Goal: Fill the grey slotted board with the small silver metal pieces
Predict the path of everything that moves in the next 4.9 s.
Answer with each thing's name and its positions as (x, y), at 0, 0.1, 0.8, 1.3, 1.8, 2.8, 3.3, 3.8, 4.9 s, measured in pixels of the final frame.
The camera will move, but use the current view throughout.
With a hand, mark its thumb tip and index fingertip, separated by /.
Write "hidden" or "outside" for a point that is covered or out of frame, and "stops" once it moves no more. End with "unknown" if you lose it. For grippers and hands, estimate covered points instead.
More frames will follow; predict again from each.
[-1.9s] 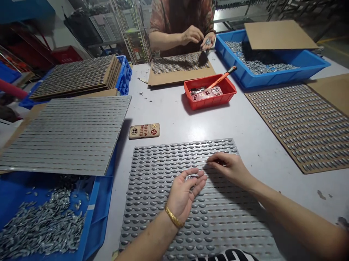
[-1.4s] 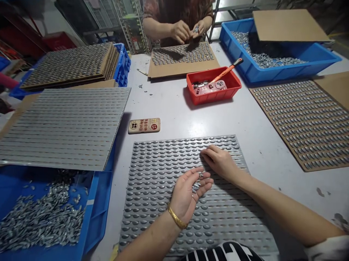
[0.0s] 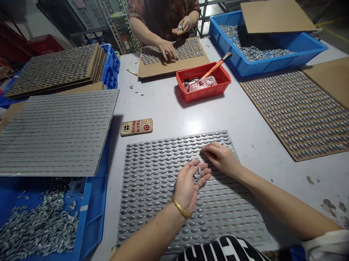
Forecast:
small handful of silver metal pieces: (197, 175) (197, 175) (203, 175) (205, 173) (204, 176) (204, 172) (205, 176) (207, 177) (209, 177)
left hand: (198, 167)/(198, 163) (198, 167)/(197, 165) (204, 165)/(205, 160) (205, 166)/(205, 161) (209, 165)/(210, 162) (206, 163)/(205, 157) (209, 168)/(206, 163) (212, 166)/(207, 163) (214, 163)/(210, 166)
right hand: (207, 152)/(202, 153) (206, 152)/(201, 153) (209, 169)/(203, 168) (214, 150)/(210, 151) (212, 149)/(208, 150) (226, 150)/(222, 149) (222, 149)/(216, 150) stops

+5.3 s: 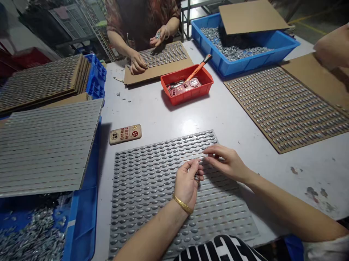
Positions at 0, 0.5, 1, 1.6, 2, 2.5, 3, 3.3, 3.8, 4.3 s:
small handful of silver metal pieces: (196, 175) (196, 169) (186, 176) (192, 181) (196, 180) (196, 175) (199, 172) (201, 172) (201, 176) (191, 180)
left hand: (201, 162)/(201, 162) (210, 164)/(206, 163) (188, 167)/(190, 163) (201, 171)/(201, 169) (203, 171)/(203, 170) (206, 171)/(203, 167) (215, 169)/(210, 166) (203, 167)/(204, 161) (208, 175)/(205, 168) (204, 180)/(199, 169)
right hand: (208, 158)/(203, 154) (213, 165)/(208, 166) (206, 166)/(202, 161) (216, 154)/(212, 154) (214, 149)/(210, 150) (215, 148)/(209, 150) (219, 169)/(214, 170) (223, 147)/(218, 148) (223, 145)/(216, 147) (207, 182)/(198, 177)

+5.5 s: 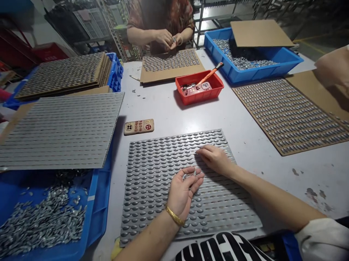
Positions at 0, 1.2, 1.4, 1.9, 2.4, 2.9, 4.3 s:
small handful of silver metal pieces: (189, 178) (189, 174) (184, 171) (194, 174) (195, 173) (196, 167) (198, 167)
left hand: (196, 175)/(193, 170) (192, 163)/(193, 160) (185, 163)/(187, 157) (194, 162)/(199, 163) (200, 165)/(199, 164) (203, 163)/(200, 163) (213, 164)/(209, 163)
right hand: (202, 154)/(197, 154) (211, 161)/(208, 162) (209, 154)/(206, 154) (206, 153)/(201, 155) (204, 152)/(200, 154) (209, 161)/(204, 159) (213, 163)/(209, 164)

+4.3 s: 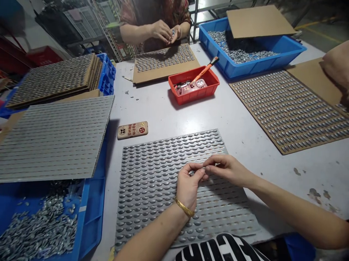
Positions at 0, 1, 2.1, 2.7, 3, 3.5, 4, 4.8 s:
small handful of silver metal pieces: (192, 173) (198, 173) (203, 177) (201, 178) (200, 176) (206, 173) (198, 177) (184, 183)
left hand: (207, 170)/(203, 168) (200, 164)/(202, 162) (208, 167)/(211, 167) (210, 168)/(209, 171) (210, 170)/(207, 167) (208, 170)/(209, 164) (210, 167)/(212, 169) (196, 181)/(190, 174)
right hand: (207, 168)/(203, 170) (214, 156)/(207, 153) (220, 150)/(217, 149) (218, 149)/(215, 151) (218, 154)/(213, 151) (231, 152)/(225, 151) (230, 150)/(220, 149) (202, 181)/(189, 177)

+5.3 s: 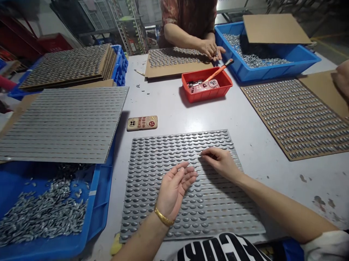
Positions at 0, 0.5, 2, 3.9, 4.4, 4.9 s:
small handful of silver metal pieces: (183, 178) (188, 180) (199, 172) hidden hidden hidden
left hand: (186, 170)/(187, 165) (190, 170)/(191, 169) (199, 167)/(200, 166) (92, 206)/(98, 198) (92, 204)/(92, 203) unknown
right hand: (205, 156)/(202, 156) (201, 155)/(199, 157) (209, 168)/(201, 162) (214, 153)/(213, 154) (219, 153)/(216, 153) (226, 155)/(221, 155)

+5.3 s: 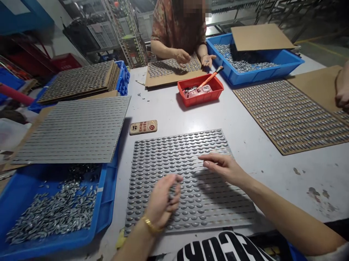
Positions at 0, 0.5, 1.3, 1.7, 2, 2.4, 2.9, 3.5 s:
large handful of silver metal pieces: (172, 191) (209, 178) (205, 175) (207, 176) (208, 177) (207, 177) (206, 175) (208, 173)
left hand: (173, 174)/(177, 179) (210, 167)/(213, 171) (208, 164)/(212, 164) (211, 163)/(214, 164) (211, 164)/(213, 164) (211, 165)/(212, 165) (209, 164)/(212, 163) (210, 162)/(212, 164)
right hand: (205, 163)/(198, 159) (215, 167)/(209, 169) (218, 151)/(213, 152) (217, 153)/(211, 153) (217, 153)/(211, 152) (218, 151)/(212, 151) (218, 152)/(211, 152) (216, 166)/(207, 163)

